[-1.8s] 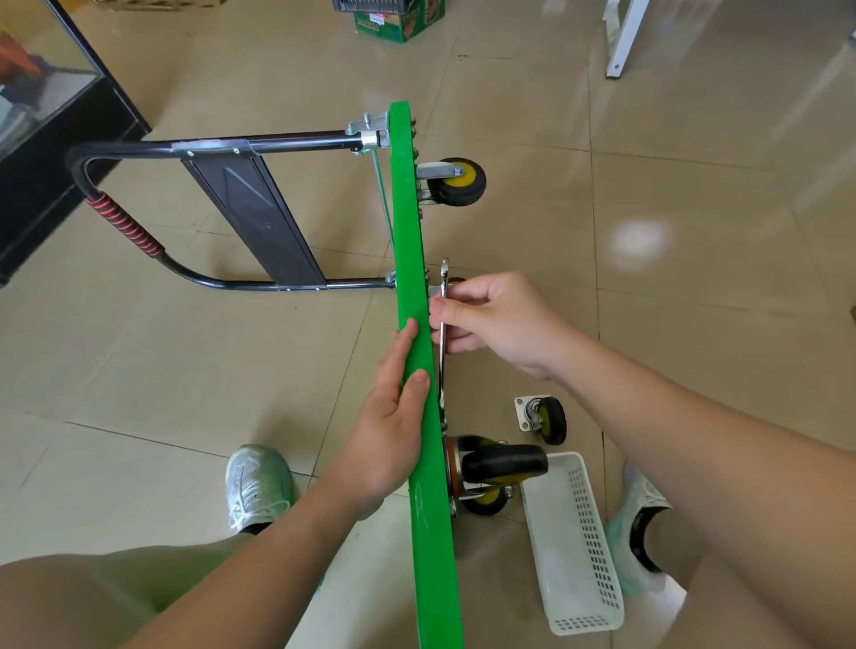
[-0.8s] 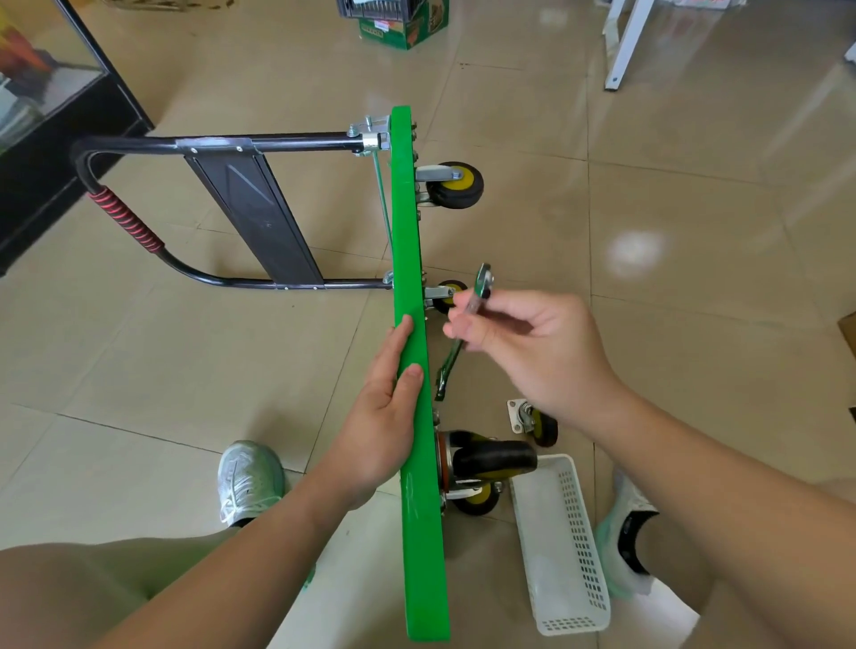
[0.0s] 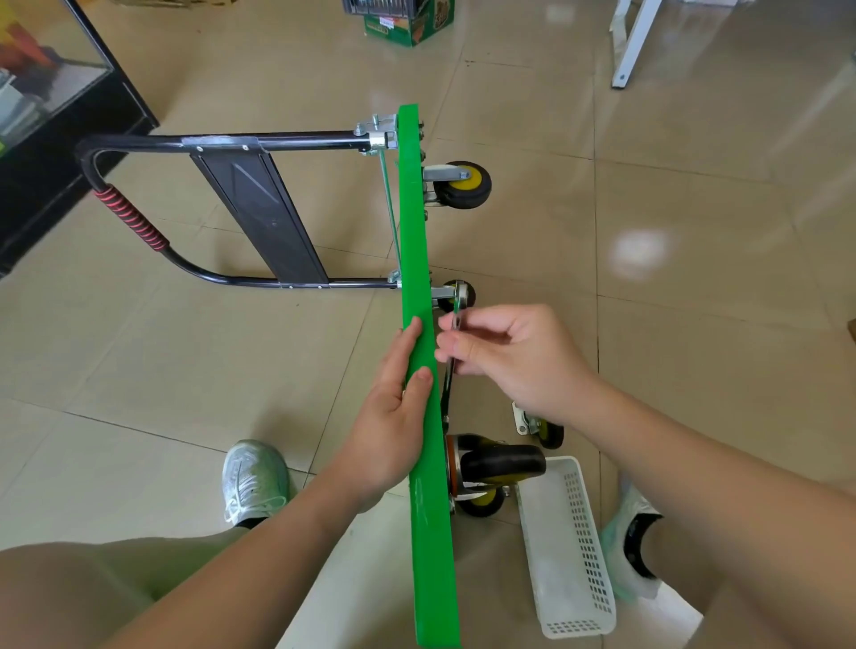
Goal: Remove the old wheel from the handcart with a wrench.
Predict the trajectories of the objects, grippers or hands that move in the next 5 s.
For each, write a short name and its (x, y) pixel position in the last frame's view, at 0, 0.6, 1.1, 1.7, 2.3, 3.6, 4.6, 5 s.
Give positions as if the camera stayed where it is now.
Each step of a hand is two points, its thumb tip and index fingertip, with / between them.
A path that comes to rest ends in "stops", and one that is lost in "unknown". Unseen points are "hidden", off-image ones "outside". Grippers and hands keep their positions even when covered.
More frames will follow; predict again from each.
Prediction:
silver combination wrench: (451, 361) (475, 345) (446, 350) (469, 427) (470, 331) (472, 355) (459, 372) (496, 323)
right hand: (446, 343)/(439, 322) (474, 315)/(469, 297) (433, 319)/(427, 311) (457, 444)/(445, 403) (466, 306)/(464, 287) (472, 351)/(468, 321) (452, 380)/(445, 351) (497, 294)/(494, 275)

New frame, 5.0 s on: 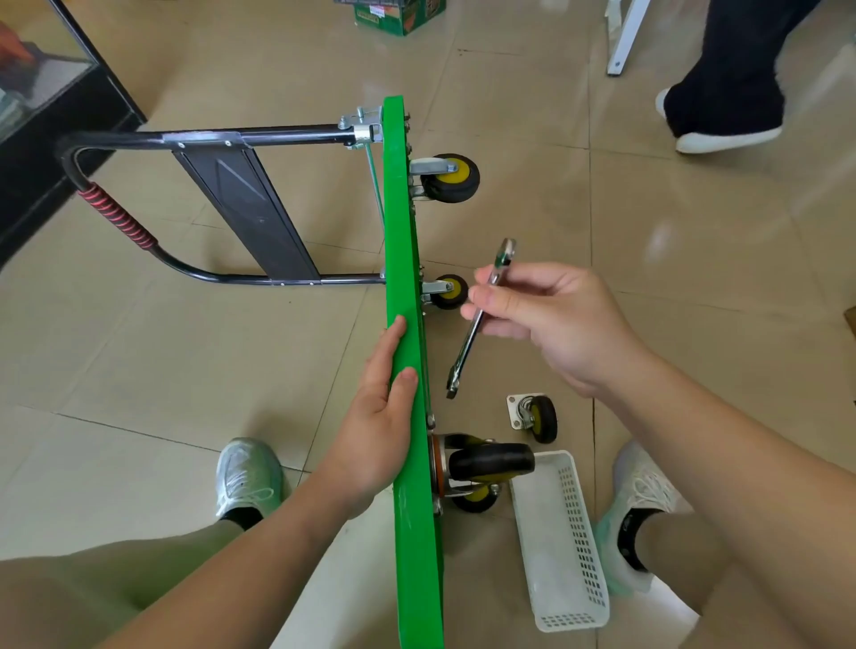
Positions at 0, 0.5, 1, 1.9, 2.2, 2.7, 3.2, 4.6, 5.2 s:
silver combination wrench: (477, 322) (440, 360) (432, 367) (432, 366) (435, 369) (436, 381) (439, 376) stops
right hand: (477, 293)/(475, 273) (431, 329)/(430, 324) (423, 344)/(417, 341) (419, 350)/(409, 344) (422, 358)/(410, 345) (426, 382)/(416, 363) (430, 368)/(423, 350) (421, 346)/(412, 342) (431, 360)/(426, 340)

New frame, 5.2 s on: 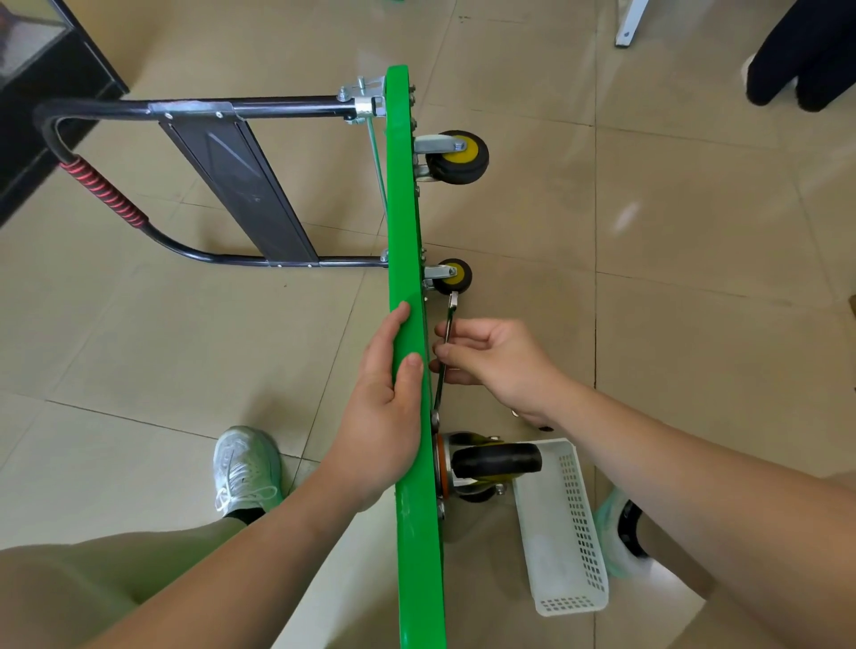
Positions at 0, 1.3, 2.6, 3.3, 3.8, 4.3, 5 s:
silver combination wrench: (443, 363) (455, 340) (438, 360) (456, 340) (441, 361) (437, 367) (449, 376)
right hand: (436, 351)/(432, 331) (452, 322)/(450, 304) (431, 336)/(420, 331) (453, 319)/(452, 301) (436, 327)/(427, 328) (429, 341)/(420, 341) (438, 374)/(435, 349)

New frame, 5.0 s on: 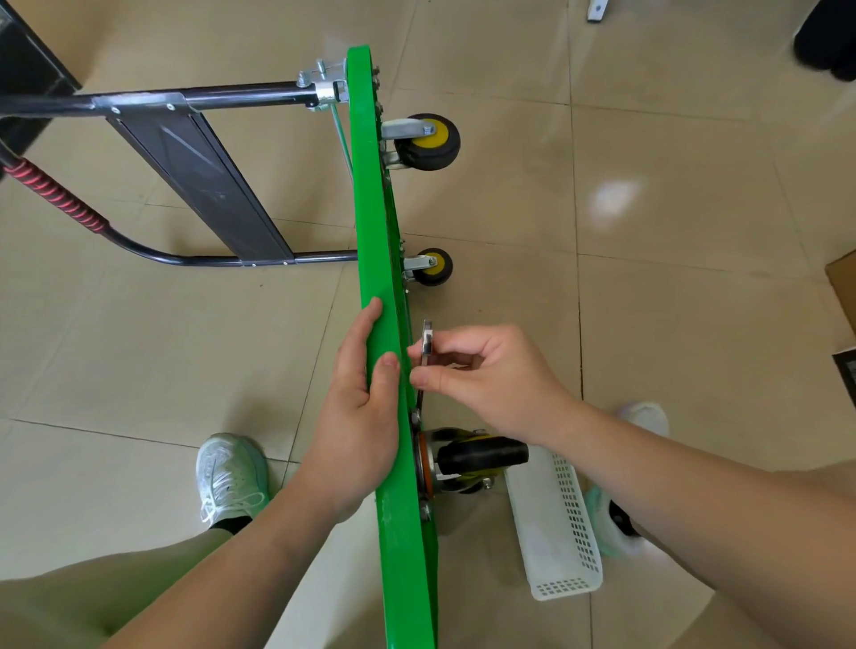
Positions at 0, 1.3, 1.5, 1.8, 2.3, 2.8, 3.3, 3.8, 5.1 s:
silver combination wrench: (423, 373) (417, 359) (417, 373) (427, 355) (422, 349) (416, 355) (426, 358) (430, 322) (420, 359)
right hand: (412, 372)/(406, 347) (408, 344)/(401, 328) (410, 378)/(402, 350) (423, 346)/(419, 316) (415, 317)/(409, 313) (407, 333)/(399, 326) (424, 347)/(419, 320) (422, 282)/(418, 281) (417, 349)/(408, 314)

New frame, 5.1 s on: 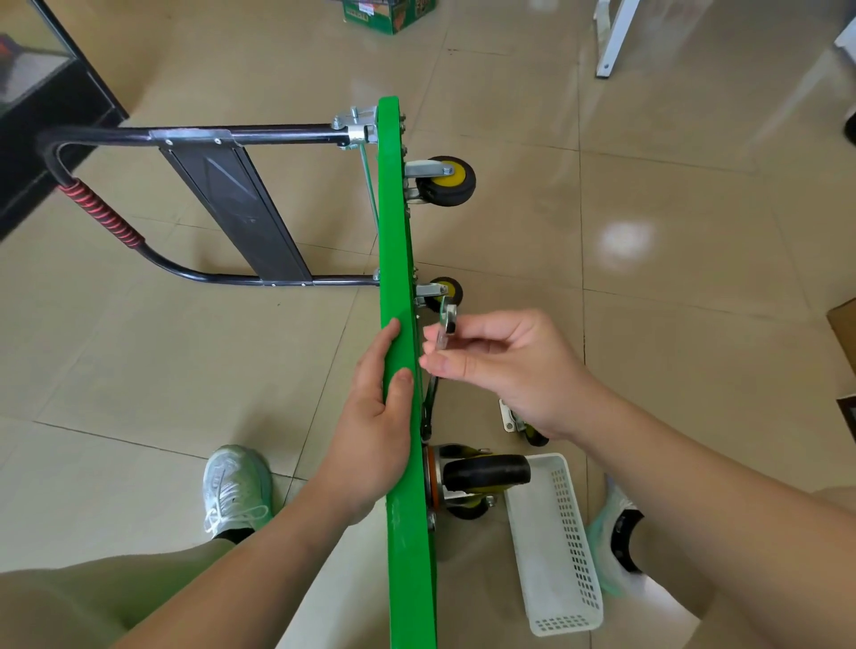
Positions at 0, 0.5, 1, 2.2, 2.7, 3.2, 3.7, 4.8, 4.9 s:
silver combination wrench: (435, 373) (434, 358) (433, 366) (450, 409) (453, 426) (456, 462) (461, 478) (476, 536) (470, 539)
left hand: (400, 366)/(394, 318) (400, 367)/(394, 316) (402, 365)/(394, 317) (407, 342)/(406, 300) (416, 363)/(391, 314) (418, 396)/(392, 343) (412, 406)/(390, 351) (411, 397)/(391, 348) (411, 398)/(390, 349)
right hand: (433, 365)/(427, 333) (426, 320)/(419, 317) (427, 351)/(420, 327) (441, 390)/(436, 375) (433, 416)/(428, 393) (437, 474)/(424, 442) (441, 466)/(430, 461) (477, 497)/(444, 530) (462, 483)/(443, 522)

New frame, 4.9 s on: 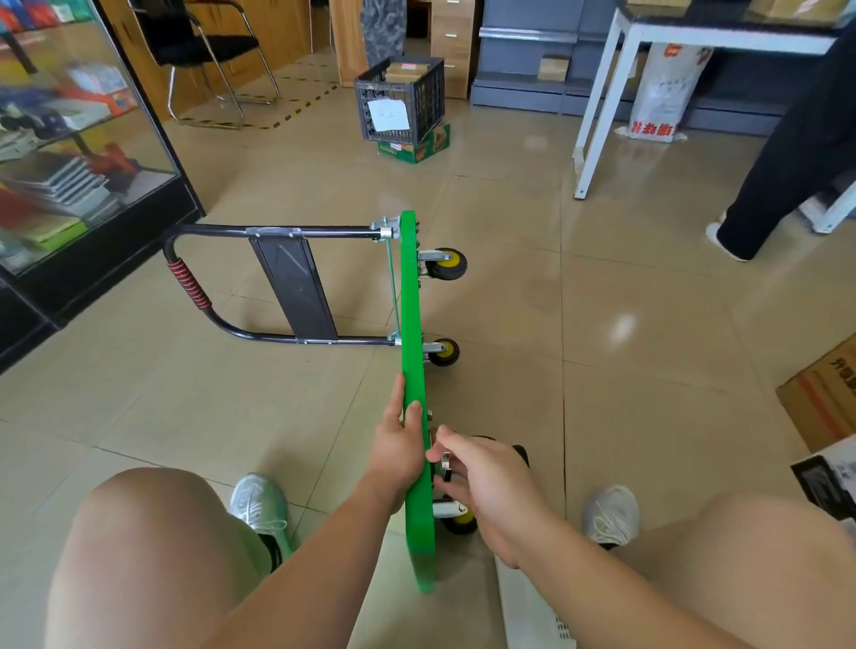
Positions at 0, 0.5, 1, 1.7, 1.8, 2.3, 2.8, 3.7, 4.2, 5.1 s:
silver combination wrench: (444, 463) (447, 463) (445, 506) (453, 523) (454, 523) (469, 540) (477, 512) (468, 537) (450, 551) (443, 538)
left hand: (413, 401)/(402, 371) (414, 402)/(402, 372) (411, 402)/(398, 372) (412, 401)/(401, 370) (411, 402)/(400, 371) (410, 401)/(400, 372) (411, 404)/(399, 373) (416, 440)/(412, 402) stops
right hand: (441, 430)/(428, 452) (429, 464)/(434, 467) (427, 514)/(432, 511) (441, 544)/(429, 529) (442, 543)/(432, 537) (470, 567)/(461, 553) (472, 526)/(471, 540) (458, 531)/(448, 524) (442, 538)/(426, 527) (436, 558)/(429, 524)

